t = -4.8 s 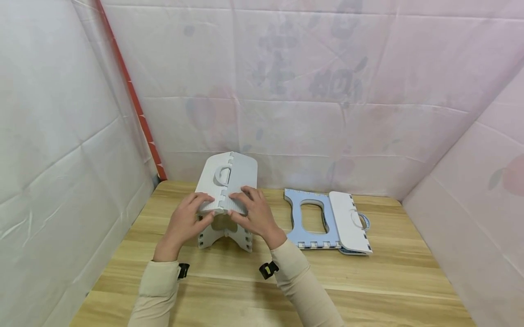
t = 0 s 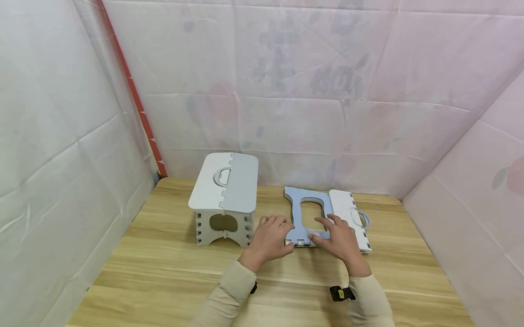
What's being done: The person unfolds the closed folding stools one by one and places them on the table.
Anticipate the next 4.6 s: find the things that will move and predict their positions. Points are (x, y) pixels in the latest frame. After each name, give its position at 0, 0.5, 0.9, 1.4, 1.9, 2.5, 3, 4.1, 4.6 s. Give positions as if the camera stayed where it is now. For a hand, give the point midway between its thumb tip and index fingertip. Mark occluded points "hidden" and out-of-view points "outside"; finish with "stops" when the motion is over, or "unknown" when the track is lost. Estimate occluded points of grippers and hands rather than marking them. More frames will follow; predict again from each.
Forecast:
right hand: (323, 230) (333, 234) (339, 237) (349, 238) (357, 239) (368, 240) (370, 246) (372, 245) (380, 245)

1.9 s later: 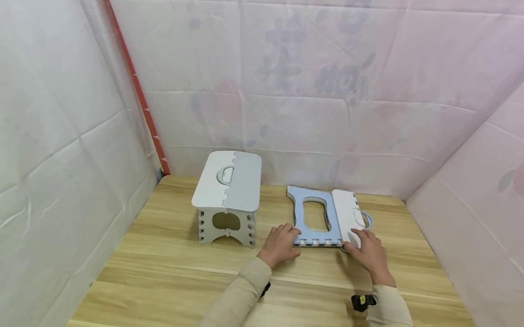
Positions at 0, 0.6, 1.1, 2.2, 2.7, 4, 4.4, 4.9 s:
blue and white folding stool: (331, 219) (331, 219) (330, 219) (331, 219) (331, 219) (337, 217) stops
right hand: (360, 240) (371, 241) (372, 247) (374, 246) (383, 246) (386, 246) (392, 245) (389, 241)

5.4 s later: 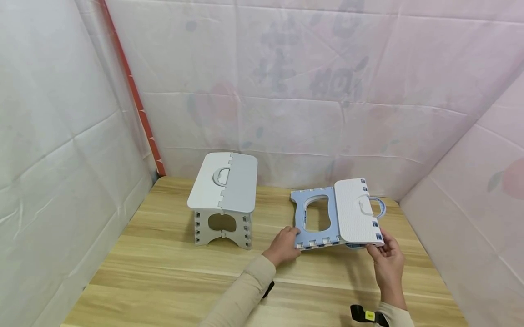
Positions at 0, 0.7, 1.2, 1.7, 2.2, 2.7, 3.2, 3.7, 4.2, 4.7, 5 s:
blue and white folding stool: (337, 214) (338, 212) (339, 211) (340, 210) (339, 208) (337, 206) (338, 205) (338, 205) (335, 204) (330, 204) (326, 202)
left hand: (308, 244) (312, 244) (317, 244) (320, 247) stops
right hand: (384, 238) (386, 234) (386, 232) (386, 232) (384, 229) (379, 223) (376, 221) (374, 221) (368, 218) (360, 215) (354, 213)

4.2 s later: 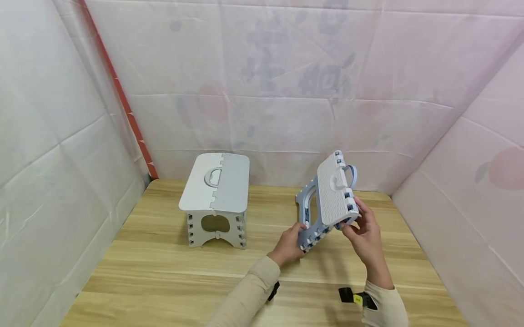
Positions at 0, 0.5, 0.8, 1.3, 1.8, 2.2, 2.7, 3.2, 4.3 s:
blue and white folding stool: (327, 201) (322, 200) (318, 199) (314, 199) stops
left hand: (314, 245) (312, 245) (312, 245) (310, 245) (309, 244) (308, 242) (312, 235) stops
right hand: (360, 213) (351, 210) (345, 209) (337, 209) (333, 210) (333, 210) (333, 210) (333, 210) (333, 218)

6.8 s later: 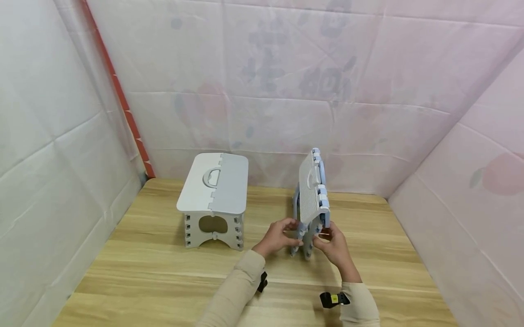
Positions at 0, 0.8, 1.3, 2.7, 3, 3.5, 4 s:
right hand: (325, 233) (330, 232) (334, 232) (340, 233) (342, 236) stops

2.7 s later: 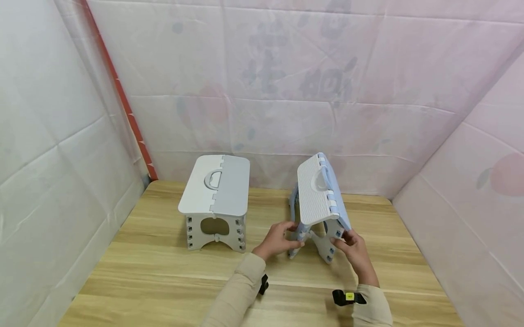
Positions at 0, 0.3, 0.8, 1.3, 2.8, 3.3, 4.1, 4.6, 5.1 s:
left hand: (311, 239) (310, 239) (307, 239) (306, 237) (305, 236) (306, 236) (308, 220) (314, 218) (322, 218)
right hand: (343, 235) (345, 238) (347, 238) (348, 238) (353, 237) (352, 237) (362, 227) (363, 221) (356, 215)

